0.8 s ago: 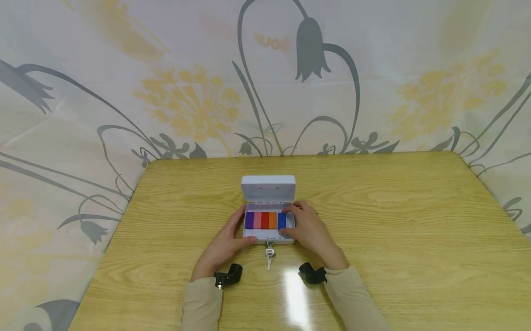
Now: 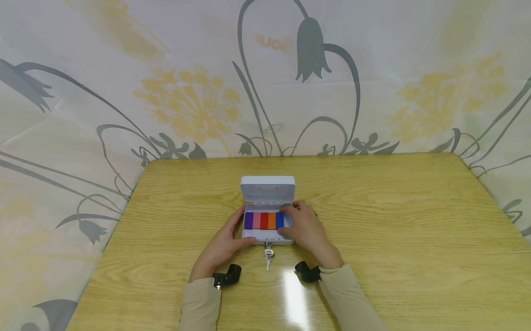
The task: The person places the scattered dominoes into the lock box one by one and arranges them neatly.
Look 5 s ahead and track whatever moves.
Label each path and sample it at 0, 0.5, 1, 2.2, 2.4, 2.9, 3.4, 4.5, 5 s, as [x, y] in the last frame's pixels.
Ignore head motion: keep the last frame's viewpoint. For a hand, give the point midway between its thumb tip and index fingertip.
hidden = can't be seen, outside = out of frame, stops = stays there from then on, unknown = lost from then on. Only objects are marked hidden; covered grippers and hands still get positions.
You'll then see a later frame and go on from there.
right hand: [282, 220] [282, 220] [282, 220] [280, 219] [280, 219] [286, 217] [297, 211] [314, 210] [314, 210]

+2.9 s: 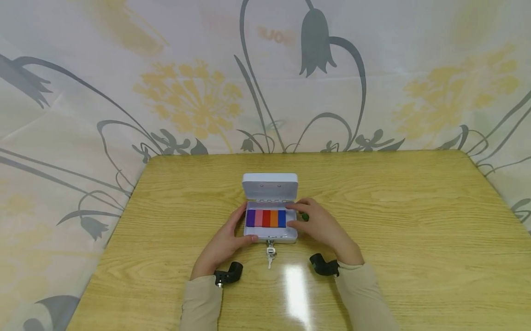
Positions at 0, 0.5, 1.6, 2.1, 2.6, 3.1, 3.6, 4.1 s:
right hand: [289, 215] [300, 209] [317, 208] [317, 208] [314, 209] [310, 211] stops

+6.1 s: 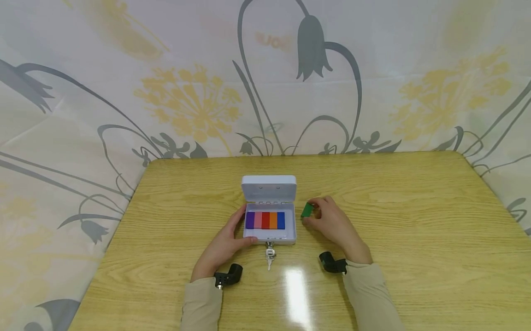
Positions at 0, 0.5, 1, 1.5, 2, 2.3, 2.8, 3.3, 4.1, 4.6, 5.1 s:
green domino: [307, 211] [301, 209] [295, 211] [292, 214] [290, 216] [289, 218] stops
right hand: [307, 211] [302, 209] [296, 213] [292, 215] [291, 216] stops

